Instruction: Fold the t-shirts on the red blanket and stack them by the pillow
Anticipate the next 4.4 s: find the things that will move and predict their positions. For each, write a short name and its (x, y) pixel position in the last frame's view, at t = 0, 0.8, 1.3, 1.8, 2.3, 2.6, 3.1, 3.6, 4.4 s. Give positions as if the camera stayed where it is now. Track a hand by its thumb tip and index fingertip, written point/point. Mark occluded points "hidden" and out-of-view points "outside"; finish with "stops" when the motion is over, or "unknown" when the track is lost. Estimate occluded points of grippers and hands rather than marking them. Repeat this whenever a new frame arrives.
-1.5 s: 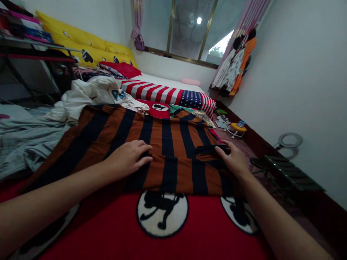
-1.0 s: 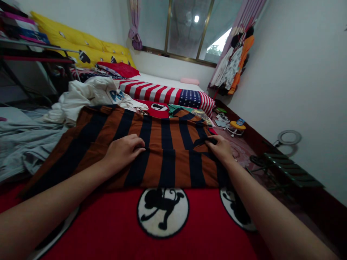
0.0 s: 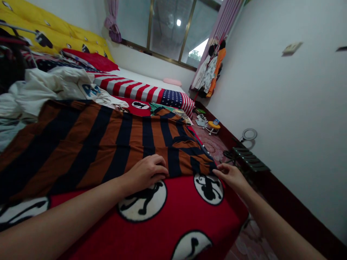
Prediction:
brown and navy striped t-shirt: (125, 143) (129, 139) (118, 140) (118, 140) (131, 144) (128, 143) (130, 136) (130, 136) (138, 149)
left hand: (165, 176)/(168, 176) (160, 162)/(163, 165) (164, 184)/(167, 161) (128, 142)/(133, 138) (59, 147)/(63, 145) (89, 135)/(95, 136) (148, 170)/(154, 153) (136, 149)/(132, 135) (136, 149)/(131, 136)
right hand: (213, 170)/(216, 172) (200, 150)/(201, 149) (180, 150)/(178, 144) (169, 152)/(171, 144) (170, 154)/(171, 146) (170, 152)/(171, 145) (170, 153)/(168, 156) (168, 145)/(167, 148) (168, 113)/(170, 111)

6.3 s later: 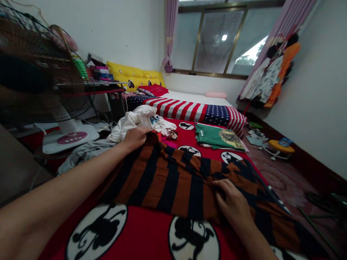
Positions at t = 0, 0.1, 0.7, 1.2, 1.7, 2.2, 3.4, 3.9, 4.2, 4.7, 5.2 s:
brown and navy striped t-shirt: (182, 181) (182, 181) (181, 187) (184, 186) (190, 194) (177, 175) (174, 179) (174, 180) (177, 180) (179, 181) (182, 182)
right hand: (218, 190)/(211, 184) (221, 189)/(214, 184) (239, 198)/(236, 201) (230, 196)/(231, 202) (249, 181)/(245, 183) (257, 176)/(257, 173) (254, 175)/(263, 188) (271, 194)/(276, 198) (270, 209)/(272, 216) (276, 212)/(281, 219) (270, 212)/(271, 198)

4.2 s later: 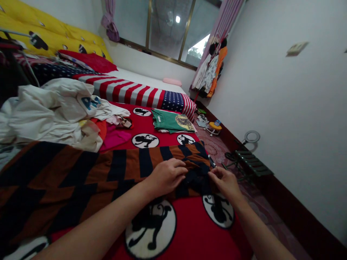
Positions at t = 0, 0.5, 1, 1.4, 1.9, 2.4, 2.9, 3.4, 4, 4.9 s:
brown and navy striped t-shirt: (125, 177) (127, 178) (130, 178) (128, 184) (128, 184) (139, 178) (174, 183) (174, 177) (178, 173) (189, 169)
left hand: (182, 176)/(188, 172) (179, 183)/(184, 185) (183, 182)/(186, 173) (182, 186)/(183, 168) (123, 173)/(129, 167) (30, 195)/outside (132, 186)/(137, 182) (125, 153)/(130, 148) (117, 152)/(119, 147) (121, 157)/(125, 151)
right hand: (209, 172)/(210, 176) (212, 173)/(215, 176) (209, 174)/(210, 164) (195, 178)/(195, 164) (194, 180)/(194, 166) (196, 181)/(195, 169) (148, 191)/(147, 171) (152, 178)/(153, 167) (200, 161)/(196, 145) (211, 155)/(213, 151)

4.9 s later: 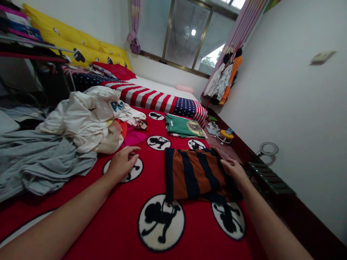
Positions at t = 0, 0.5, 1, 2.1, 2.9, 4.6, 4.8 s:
brown and navy striped t-shirt: (198, 174) (192, 175) (192, 173) (197, 177) (197, 175) (186, 159) (183, 172)
left hand: (138, 155)/(141, 150) (170, 153)/(172, 150) (176, 151)/(178, 150) (187, 191)/(186, 160) (184, 191)/(184, 159) (133, 131)/(136, 130) (137, 129)/(139, 127)
right hand: (222, 162)/(223, 159) (197, 154)/(196, 153) (210, 148)/(209, 147) (211, 150)/(213, 148) (235, 184)/(232, 184) (220, 158)/(219, 158) (221, 171)/(222, 167)

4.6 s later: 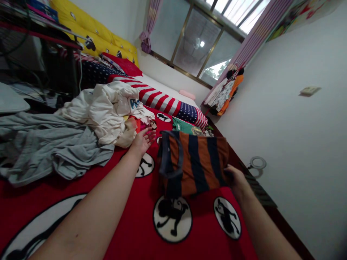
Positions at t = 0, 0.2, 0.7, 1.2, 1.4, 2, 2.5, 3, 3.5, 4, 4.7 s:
brown and navy striped t-shirt: (194, 163) (188, 175) (186, 178) (180, 175) (180, 174) (183, 175) (187, 176) (183, 177) (185, 179) (177, 177) (180, 179)
left hand: (149, 130)/(152, 129) (154, 129)/(155, 127) (195, 161)/(198, 162) (178, 195)/(178, 196) (173, 196)/(173, 198) (179, 186)/(181, 190) (189, 170)/(192, 161) (202, 169)/(202, 164) (200, 174)/(201, 163) (204, 195)/(207, 174) (204, 167)/(203, 164)
right hand: (226, 166)/(225, 165) (224, 177)/(224, 174) (204, 163)/(201, 159) (202, 160)/(201, 158) (205, 157)/(202, 155) (195, 160)/(192, 159) (166, 192)/(163, 188) (164, 202)/(160, 188) (214, 176)/(210, 175) (220, 181)/(220, 185) (219, 174)/(217, 173)

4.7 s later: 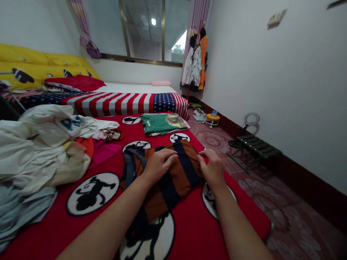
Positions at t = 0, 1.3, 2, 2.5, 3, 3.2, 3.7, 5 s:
brown and navy striped t-shirt: (163, 179) (165, 176) (203, 150) (179, 96) (164, 122) stops
left hand: (176, 158)/(178, 154) (138, 141)/(139, 139) (122, 147)/(127, 145) (124, 147)/(129, 146) (125, 147)/(129, 146) (127, 148)/(130, 146) (137, 171)/(132, 161) (133, 193)/(129, 177)
right hand: (199, 156)/(198, 156) (189, 161)/(197, 157) (210, 107)/(215, 96) (177, 66)/(185, 57) (182, 116)/(185, 116) (178, 128)/(179, 125) (138, 182)/(139, 170) (143, 187)/(138, 184)

